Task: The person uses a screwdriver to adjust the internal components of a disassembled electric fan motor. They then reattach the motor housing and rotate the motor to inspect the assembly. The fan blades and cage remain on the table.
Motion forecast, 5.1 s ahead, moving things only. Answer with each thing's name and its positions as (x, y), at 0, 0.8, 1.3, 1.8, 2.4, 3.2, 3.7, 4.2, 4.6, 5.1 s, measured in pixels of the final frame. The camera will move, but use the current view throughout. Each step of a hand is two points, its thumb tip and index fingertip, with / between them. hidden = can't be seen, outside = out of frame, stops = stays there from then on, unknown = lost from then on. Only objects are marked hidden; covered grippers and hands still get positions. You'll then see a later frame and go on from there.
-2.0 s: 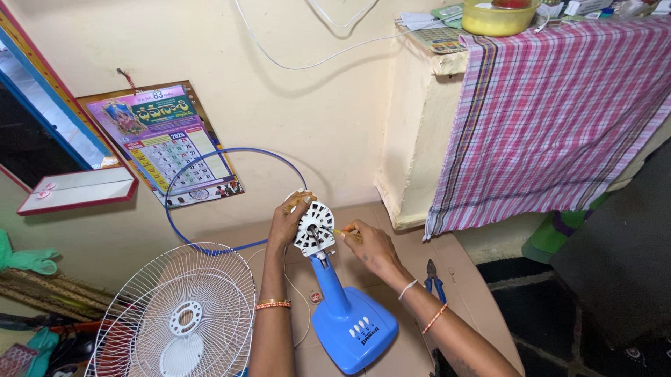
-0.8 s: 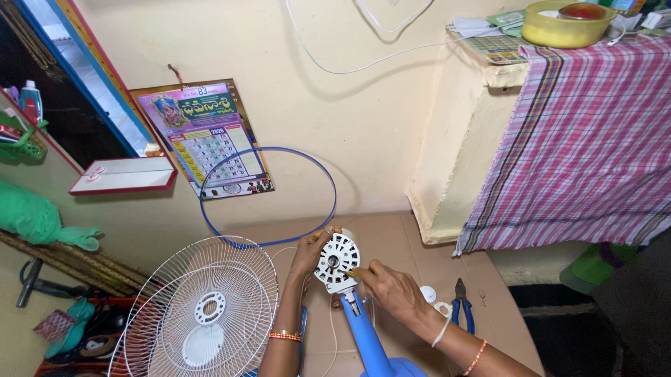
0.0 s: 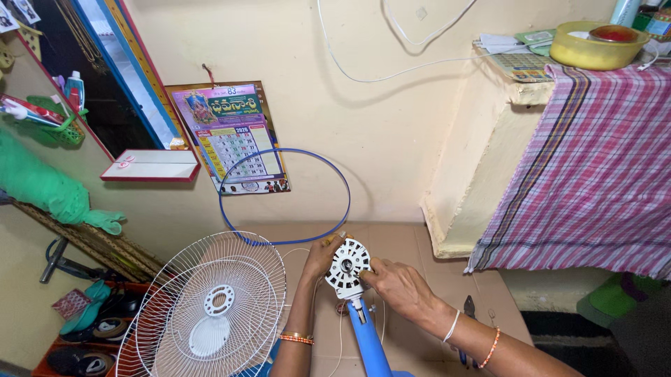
left hand: (345, 232)/(353, 238) (341, 232)/(349, 236) (340, 230)/(348, 237) (337, 232)/(346, 238) (337, 233)/(345, 239) (318, 229)/(344, 239) (324, 233)/(347, 239) stops
right hand: (378, 282)/(369, 278) (367, 279)/(362, 279) (359, 277)/(369, 273) (367, 272)/(359, 272) (364, 276)/(360, 275) (368, 274)/(368, 269) (350, 273)/(345, 269) (352, 275)/(345, 269) (353, 277)/(348, 273) (342, 266)/(349, 264)

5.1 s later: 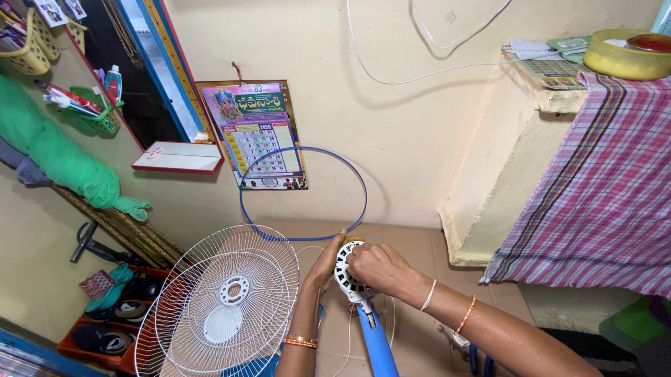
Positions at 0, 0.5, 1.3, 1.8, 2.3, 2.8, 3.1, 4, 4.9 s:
right hand: (355, 266)/(362, 264) (361, 265)/(352, 263) (354, 281)/(350, 276) (356, 284)/(352, 279) (356, 284)/(353, 279) (356, 268)/(355, 265) (357, 274)/(351, 267) (354, 281)/(351, 278) (357, 274)/(348, 267)

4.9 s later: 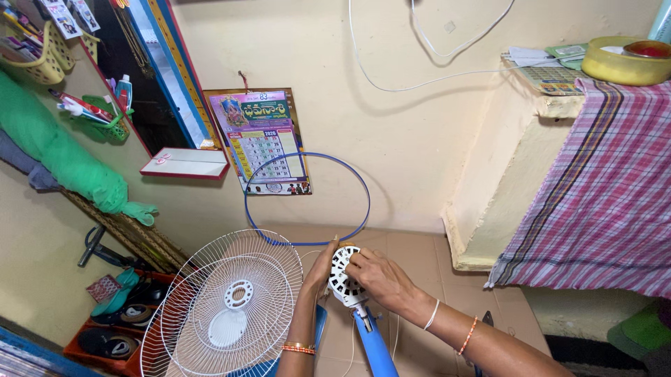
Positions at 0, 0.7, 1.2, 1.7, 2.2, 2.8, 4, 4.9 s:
blue table fan body with white motor housing: (361, 310) (361, 310) (361, 310) (361, 311) (361, 315) (360, 321) (369, 310) (385, 328)
yellow-handled screwdriver: hidden hidden hidden hidden hidden (346, 268) hidden (434, 370)
left hand: (336, 237)/(356, 245) (338, 238)/(357, 246) (340, 241)/(357, 247) (343, 248)/(356, 248) (342, 251)/(355, 250) (341, 248)/(351, 249) (358, 266)/(372, 272) (369, 328)/(364, 303)
right hand: (360, 278)/(351, 271) (360, 284)/(353, 279) (360, 283)/(355, 279) (358, 285)/(352, 279) (356, 285)/(356, 282) (350, 272)/(359, 270) (358, 334)/(369, 299) (419, 369)/(428, 350)

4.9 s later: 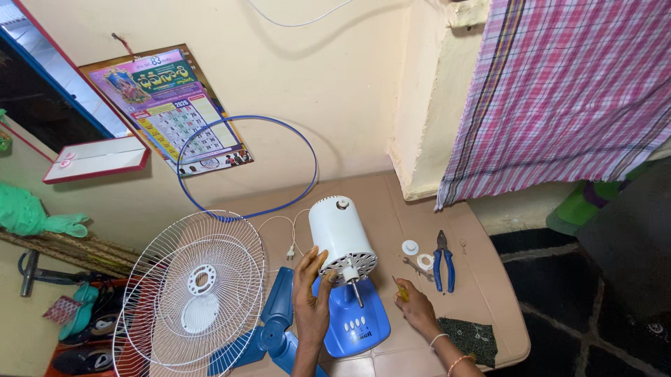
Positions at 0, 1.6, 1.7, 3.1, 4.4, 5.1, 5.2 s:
left hand: (333, 277)/(323, 255) (324, 292)/(319, 280) (321, 292)/(307, 275) (324, 208)/(335, 215) (302, 230)/(310, 231) (312, 253)/(317, 247) (316, 258)/(316, 249)
right hand: (391, 296)/(397, 278) (352, 209)/(338, 211) (352, 205)/(337, 204) (598, 276)/(617, 228) (351, 222)/(337, 221) (355, 216)/(338, 219) (355, 213)/(340, 211)

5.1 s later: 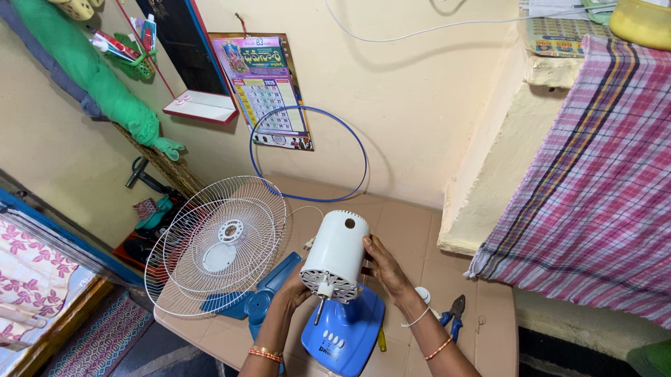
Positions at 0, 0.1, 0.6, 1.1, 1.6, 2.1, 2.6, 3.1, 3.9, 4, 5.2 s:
blue table fan body with white motor housing: (335, 285) (336, 284) (341, 284) (351, 281) (353, 280) (356, 280) (361, 277) (371, 283) stops
left hand: (322, 253)/(331, 250) (324, 259)/(330, 251) (326, 269)/(333, 257) (332, 276)/(336, 256) (332, 294)/(334, 272) (341, 292)/(337, 270) (346, 291)/(341, 272) (354, 294)/(348, 279) (345, 295)/(355, 287) (344, 293)/(354, 287) (347, 301)/(346, 288)
right hand: (367, 238)/(356, 234) (368, 235)/(360, 227) (372, 234)/(366, 228) (381, 230)/(373, 221) (380, 227)/(372, 227) (381, 230)/(375, 224) (394, 230)/(384, 225) (402, 234)/(392, 229) (404, 239)/(396, 232) (404, 239)/(395, 230) (406, 243)/(397, 239)

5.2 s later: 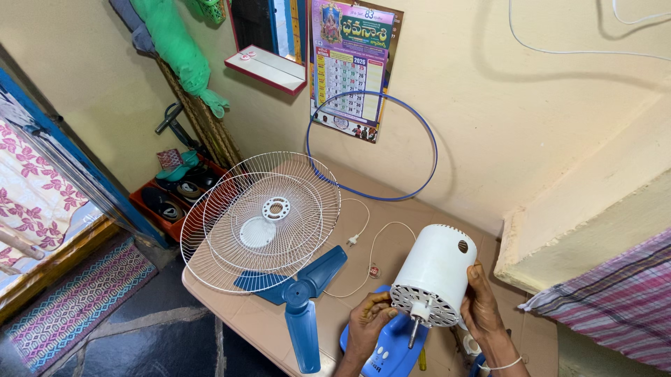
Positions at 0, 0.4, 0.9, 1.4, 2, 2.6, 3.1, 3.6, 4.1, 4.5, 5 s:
blue table fan body with white motor housing: (424, 301) (420, 300) (421, 300) (420, 301) (412, 301) (404, 299) (399, 295) (398, 295) (401, 298) (405, 299) (399, 298)
left hand: (393, 310)/(392, 296) (400, 312)/(395, 296) (402, 311)/(395, 289) (399, 312)/(396, 280) (393, 311)/(391, 286) (427, 326)/(379, 276) (405, 331)/(366, 284) (400, 323)/(384, 294) (387, 304)/(385, 288) (390, 303)/(387, 290) (389, 312)/(382, 285)
right hand: (475, 268)/(456, 258) (469, 265)/(452, 258) (469, 264)/(446, 255) (463, 265)/(458, 237) (456, 265)/(450, 240) (453, 256)/(438, 237) (454, 253)/(437, 237) (450, 259)/(434, 244) (449, 243)/(429, 247) (452, 246)/(432, 246) (436, 323)/(455, 246)

